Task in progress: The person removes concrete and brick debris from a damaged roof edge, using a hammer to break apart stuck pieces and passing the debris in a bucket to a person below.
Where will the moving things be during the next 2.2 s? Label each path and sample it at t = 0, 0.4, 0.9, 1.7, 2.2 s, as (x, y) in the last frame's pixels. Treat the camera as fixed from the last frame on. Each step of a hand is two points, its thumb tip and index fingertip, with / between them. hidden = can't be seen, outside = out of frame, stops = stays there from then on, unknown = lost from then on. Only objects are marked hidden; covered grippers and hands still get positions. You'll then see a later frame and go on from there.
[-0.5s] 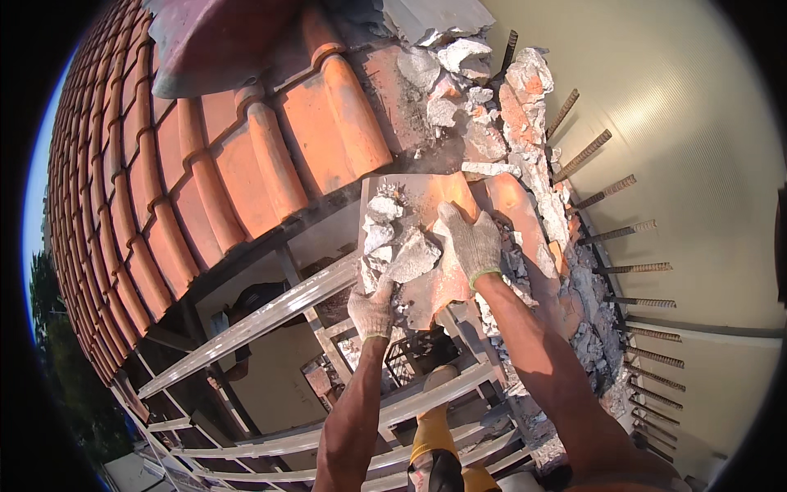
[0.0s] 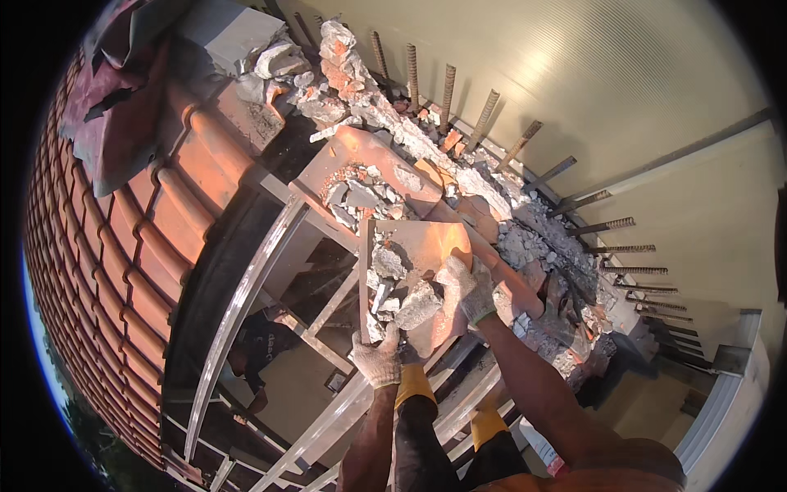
broken terracotta roof tile: (418, 280) (526, 397) (563, 472) (578, 475) (571, 446)
pile of grey concrete chunks: (396, 290) (523, 397) (572, 461) hidden hidden
left hand: (391, 322)/(371, 324) (509, 413)/(492, 405) (572, 466)/(559, 457) (505, 390)/(497, 384) (491, 394)/(477, 387)
right hand: (455, 262)/(453, 260) (560, 399)/(558, 396) (580, 477)/(568, 475) (586, 487)/outside (548, 470)/(547, 471)

